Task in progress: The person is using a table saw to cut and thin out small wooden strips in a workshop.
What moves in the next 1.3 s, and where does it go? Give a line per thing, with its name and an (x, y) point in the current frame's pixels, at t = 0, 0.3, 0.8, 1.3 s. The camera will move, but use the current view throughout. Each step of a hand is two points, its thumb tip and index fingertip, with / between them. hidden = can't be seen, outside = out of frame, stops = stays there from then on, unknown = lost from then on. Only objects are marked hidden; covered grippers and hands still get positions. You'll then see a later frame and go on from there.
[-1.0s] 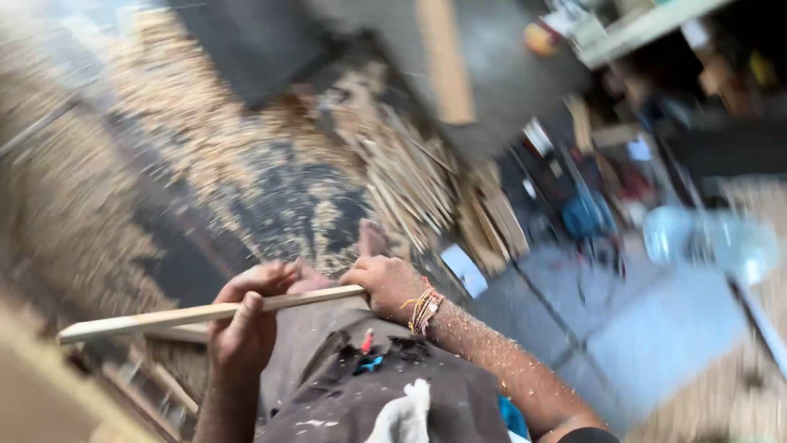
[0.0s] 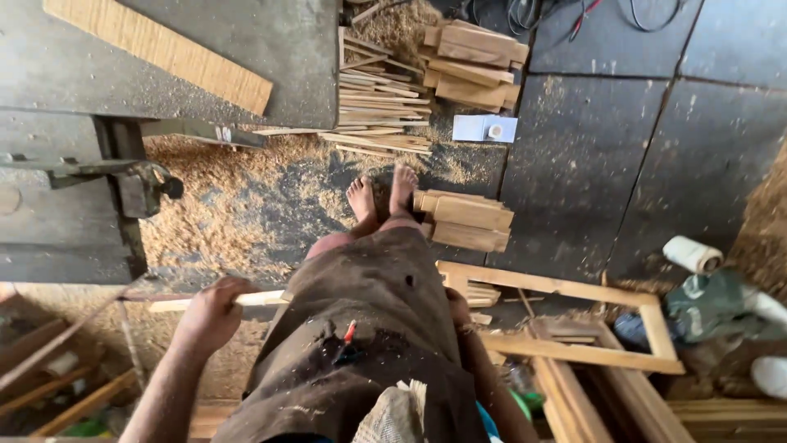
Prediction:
thin pale wooden strip: (228, 302) (220, 285) (218, 289) (280, 263)
left hand: (233, 304)/(258, 292) (236, 285)/(253, 273) (236, 278)/(251, 274) (301, 260)/(291, 259)
right hand: (434, 297)/(434, 288) (450, 298)/(449, 295) (473, 272)/(474, 270) (505, 242)/(502, 241)

